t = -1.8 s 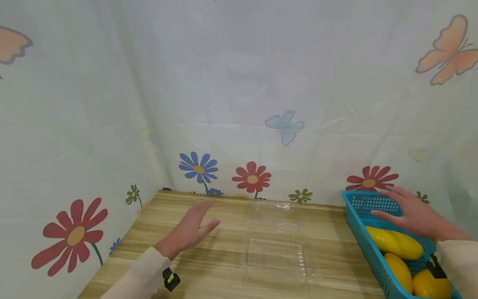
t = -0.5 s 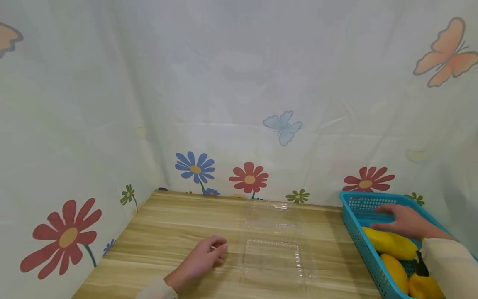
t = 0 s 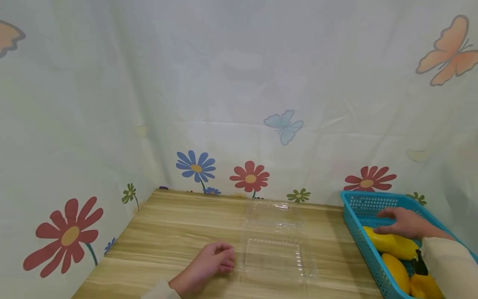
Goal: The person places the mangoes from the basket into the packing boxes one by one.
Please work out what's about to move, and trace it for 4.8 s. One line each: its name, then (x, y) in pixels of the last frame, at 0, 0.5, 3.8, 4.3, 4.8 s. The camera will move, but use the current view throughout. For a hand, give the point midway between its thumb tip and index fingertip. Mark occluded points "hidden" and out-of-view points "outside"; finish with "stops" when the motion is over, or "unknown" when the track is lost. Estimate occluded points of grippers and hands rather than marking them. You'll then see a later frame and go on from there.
left hand: (230, 248) (235, 253) (239, 259) stops

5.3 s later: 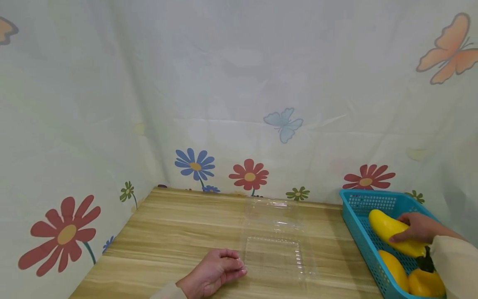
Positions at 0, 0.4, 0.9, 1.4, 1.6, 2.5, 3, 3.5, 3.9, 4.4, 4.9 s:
large bright yellow mango: (397, 233) (398, 230) (392, 222) (386, 217) (385, 216) (371, 211) (363, 211) (354, 214) (346, 216) (339, 218) (331, 219)
right hand: (384, 232) (384, 229) (379, 220) (372, 215) (371, 213) (356, 209) (347, 210) (339, 212) (332, 214) (324, 216) (319, 217)

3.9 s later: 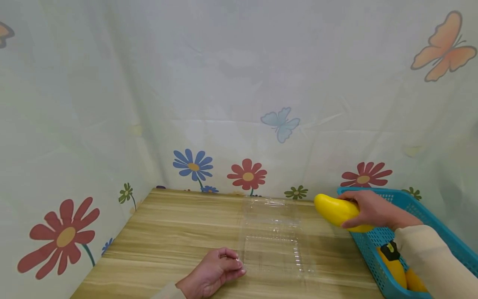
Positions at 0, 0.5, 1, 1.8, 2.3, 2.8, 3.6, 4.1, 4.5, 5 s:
large bright yellow mango: (344, 213) (336, 216) (329, 217) (318, 222) (308, 224) (296, 223) (283, 227) (276, 231) (273, 234) (275, 235)
right hand: (330, 212) (322, 214) (316, 215) (305, 220) (297, 222) (286, 221) (274, 225) (268, 230) stops

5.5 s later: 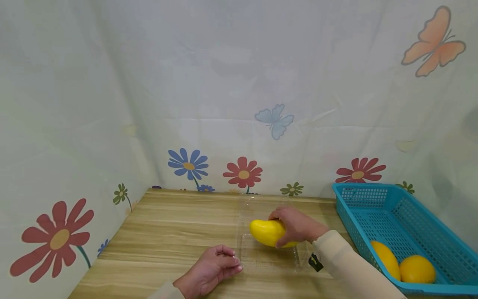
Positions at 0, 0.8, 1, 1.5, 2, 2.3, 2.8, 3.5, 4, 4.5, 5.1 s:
right hand: (265, 232) (267, 232) (267, 232) (267, 233) (267, 232) (266, 232) (266, 231) (268, 229) (278, 223) (288, 219) (306, 219)

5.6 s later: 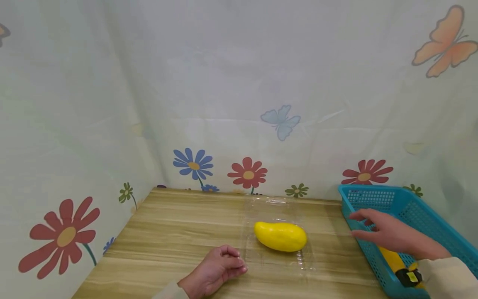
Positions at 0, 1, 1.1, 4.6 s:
right hand: (342, 224) (363, 236) (363, 236) (368, 243)

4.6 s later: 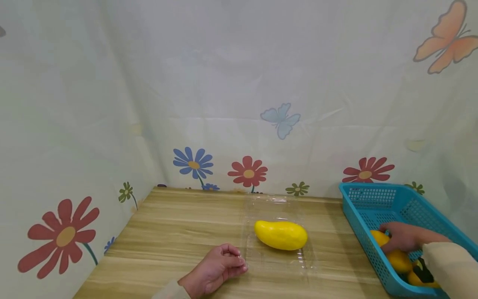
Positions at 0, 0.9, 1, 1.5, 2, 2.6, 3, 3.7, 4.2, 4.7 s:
smaller orange-yellow mango: (391, 252) (390, 237) (390, 237) (389, 232) (381, 231) (368, 232) (358, 232) (337, 235) (321, 236) (305, 239)
right hand: (369, 242) (370, 229) (370, 227) (371, 224) (363, 224) (351, 227) (342, 229) (322, 231) (307, 233) (292, 235)

